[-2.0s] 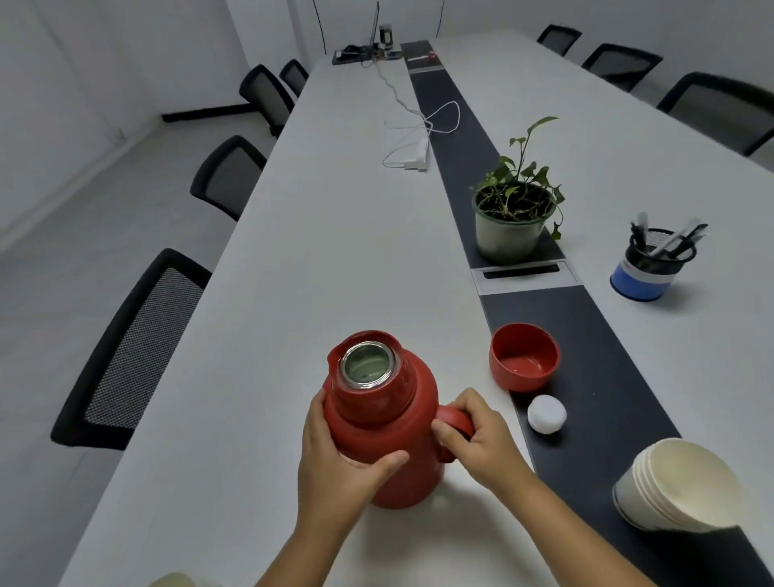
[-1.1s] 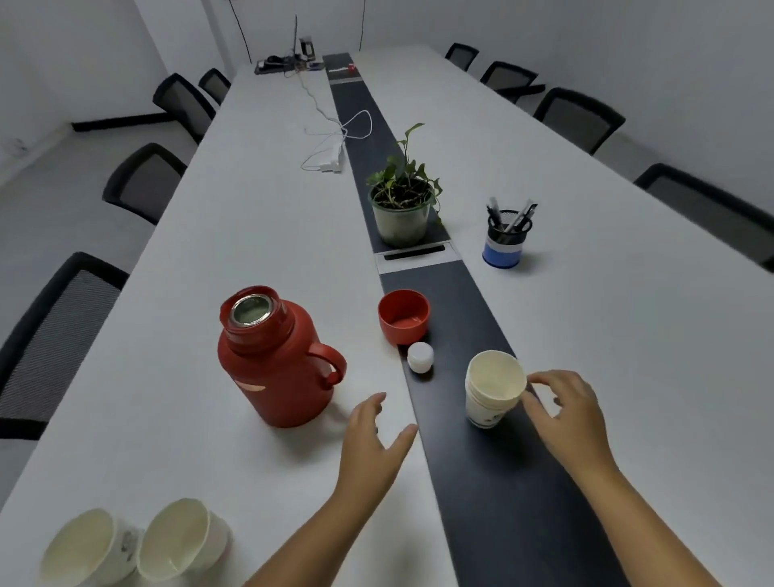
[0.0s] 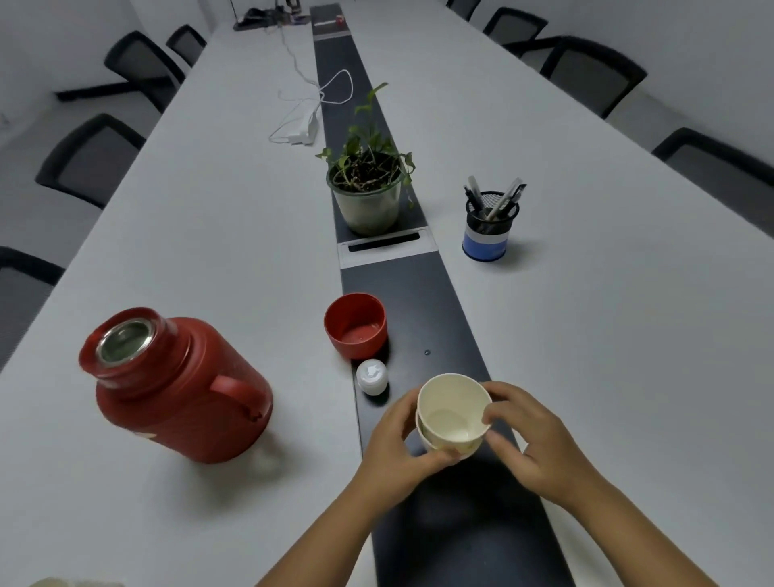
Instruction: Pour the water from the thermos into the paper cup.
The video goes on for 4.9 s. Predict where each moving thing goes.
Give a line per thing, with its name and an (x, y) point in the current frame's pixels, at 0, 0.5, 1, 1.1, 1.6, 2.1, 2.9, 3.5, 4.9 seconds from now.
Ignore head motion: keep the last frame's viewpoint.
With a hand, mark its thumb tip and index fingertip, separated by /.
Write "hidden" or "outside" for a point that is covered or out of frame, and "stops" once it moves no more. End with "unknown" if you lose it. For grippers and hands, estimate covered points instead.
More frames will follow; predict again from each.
red thermos: (184, 390) (184, 390) (184, 390) (184, 390) (184, 390) (184, 390) (184, 396) (174, 560) outside
stack of paper cups: (447, 436) (450, 424) (423, 438) stops
white paper cup: (453, 411) (532, 391) outside outside outside outside stops
left hand: (466, 454)/(443, 392) (462, 453)/(421, 383) outside outside outside outside (145, 451)/(111, 381) outside/(35, 527) outside
right hand: (479, 438)/(473, 426) (540, 428)/(576, 383) outside/(347, 563) outside/(290, 586) outside/(171, 522) outside/(196, 556) (246, 410)/(235, 412) (272, 541)/outside outside

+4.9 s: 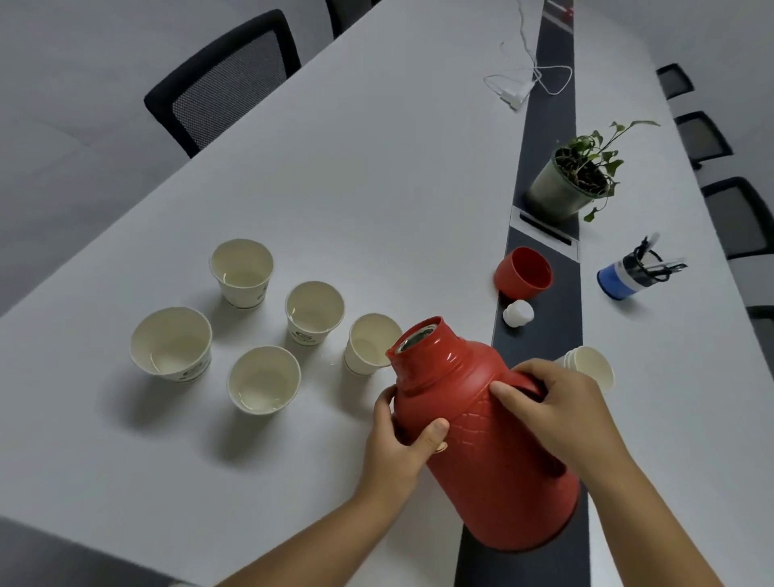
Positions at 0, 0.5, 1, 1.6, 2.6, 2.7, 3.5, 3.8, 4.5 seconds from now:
red thermos: (484, 436) (490, 428) (485, 424) (485, 423) (485, 423) (485, 422) (491, 377) (503, 313) (465, 235)
left hand: (452, 425)/(418, 386) (446, 412)/(419, 386) (441, 412)/(417, 383) (441, 413)/(418, 386) (441, 409)/(416, 389) (440, 413)/(419, 388) (506, 403)/(459, 328) (530, 331)/(510, 254) (483, 254)/(471, 189)
right hand: (487, 380)/(496, 382) (479, 364)/(488, 362) (472, 356)/(478, 351) (471, 358)/(480, 358) (469, 358)/(479, 360) (469, 357)/(480, 359) (530, 369)/(563, 389) (531, 331)/(555, 342) (483, 259)/(502, 263)

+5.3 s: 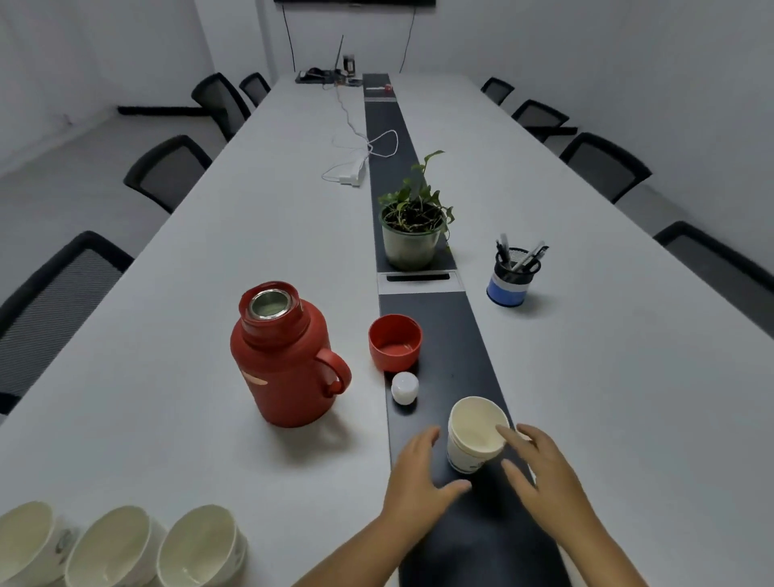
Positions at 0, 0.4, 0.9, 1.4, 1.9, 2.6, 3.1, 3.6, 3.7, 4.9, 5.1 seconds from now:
red thermos: (284, 358) (284, 358) (284, 358) (284, 358) (284, 358) (284, 358) (284, 358) (284, 358) (284, 358) (280, 567) outside
stack of paper cups: (475, 433) (479, 431) (472, 458) (481, 422) (473, 435) stops
white paper cup: hidden hidden (494, 431) (613, 460) (533, 525) outside outside outside stops
left hand: (472, 477)/(438, 419) (496, 459)/(469, 407) (504, 477)/(474, 425) (502, 450)/(469, 411) (435, 507)/(414, 468) outside outside (171, 520)/(160, 479) (219, 442)/(191, 401) outside/(166, 557) outside
right hand: (499, 458)/(494, 418) (496, 447)/(487, 440) (523, 451)/(518, 448) (603, 483)/(651, 459) (514, 559)/(544, 489) outside outside (321, 467)/(329, 421) (322, 414)/(338, 373) (373, 546)/(362, 585) outside

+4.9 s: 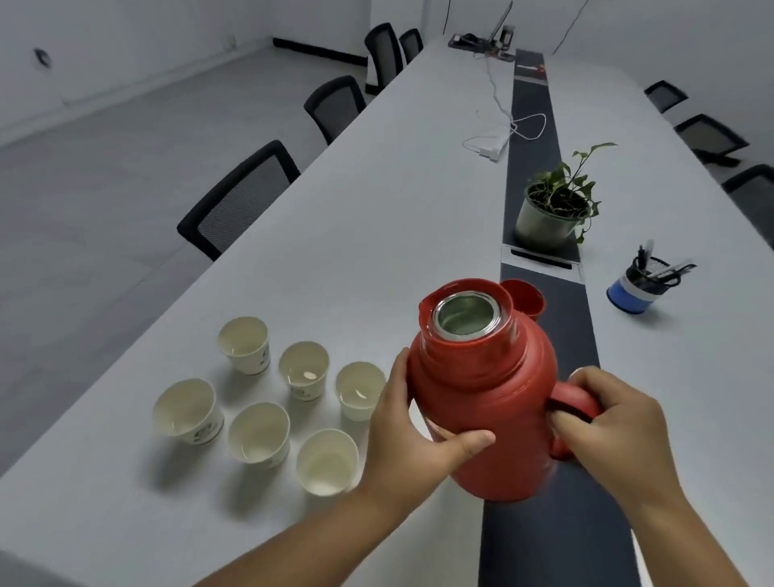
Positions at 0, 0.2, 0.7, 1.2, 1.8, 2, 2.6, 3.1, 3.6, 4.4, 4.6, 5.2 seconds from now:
red thermos: (486, 393) (473, 476) (423, 553) (425, 547) (427, 554) (428, 560) (422, 561) (425, 567) (429, 569) (431, 561) stops
left hand: (500, 441)/(441, 350) (474, 529)/(411, 428) (392, 574)/(358, 497) (385, 542)/(357, 503) (379, 561)/(363, 516) (376, 560)/(363, 518) (375, 542)/(357, 518) (370, 558)/(359, 520) (374, 558)/(360, 528) (372, 547)/(356, 524) (372, 548)/(358, 523) (375, 549)/(360, 518)
right hand: (547, 409)/(555, 418) (533, 487)/(523, 475) (423, 514)/(435, 520) (397, 489)/(416, 493) (393, 488)/(411, 494) (391, 486)/(410, 496) (384, 486)/(403, 493) (385, 488)/(405, 498) (387, 491)/(406, 501) (385, 482)/(406, 490) (384, 485)/(403, 491) (389, 484)/(414, 491)

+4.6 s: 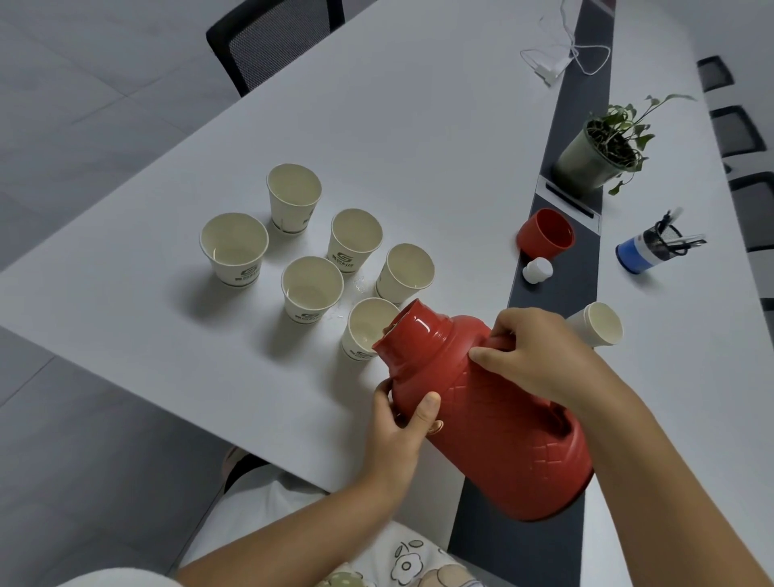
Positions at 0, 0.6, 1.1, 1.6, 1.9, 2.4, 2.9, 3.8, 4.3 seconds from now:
red thermos: (486, 411) (488, 411) (502, 390) (531, 292) (530, 235) (519, 215) stops
stack of paper cups: (596, 324) (596, 324) (596, 324) (596, 324) (596, 324) (596, 324) (596, 324) (617, 356) (634, 369)
white paper cup: hidden hidden hidden hidden hidden hidden hidden (687, 344) (703, 353)
left hand: (434, 394)/(420, 373) (440, 394)/(422, 370) (518, 431)/(468, 346) (556, 315)/(555, 242) (551, 252)/(555, 194) (541, 234)/(527, 174) (584, 354)/(580, 316) (617, 385)/(628, 345) (640, 403)/(636, 346)
right hand: (465, 343)/(488, 350) (472, 344)/(496, 352) (543, 393)/(569, 398) (554, 315)/(581, 317) (557, 253)/(571, 260) (557, 238)/(558, 236) (608, 355)/(615, 337) (621, 375)/(636, 374) (645, 372)/(651, 375)

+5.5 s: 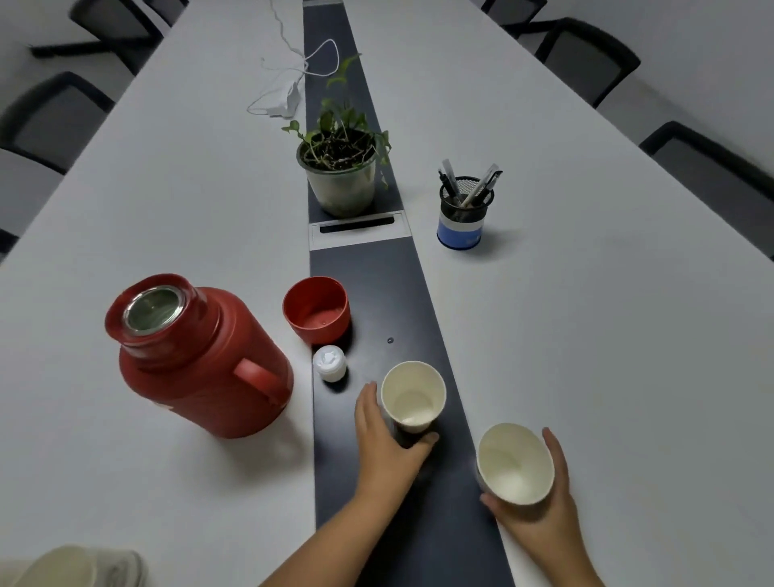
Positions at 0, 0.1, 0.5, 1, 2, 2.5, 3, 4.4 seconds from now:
red thermos: (203, 361) (203, 361) (203, 361) (203, 361) (203, 361) (203, 361) (203, 404) outside
white paper cup: (515, 465) (508, 465) (324, 545) (213, 546) (208, 551) stops
left hand: (433, 439)/(380, 383) (411, 464)/(358, 410) outside outside (179, 515)/(168, 481) (156, 495)/(112, 465) (187, 469)/(131, 384) outside
right hand: (478, 508)/(533, 431) (471, 510)/(517, 431) outside/(315, 528) outside/(206, 520) (260, 402)/(280, 359) (244, 421)/(248, 384) (261, 403)/(272, 409) outside

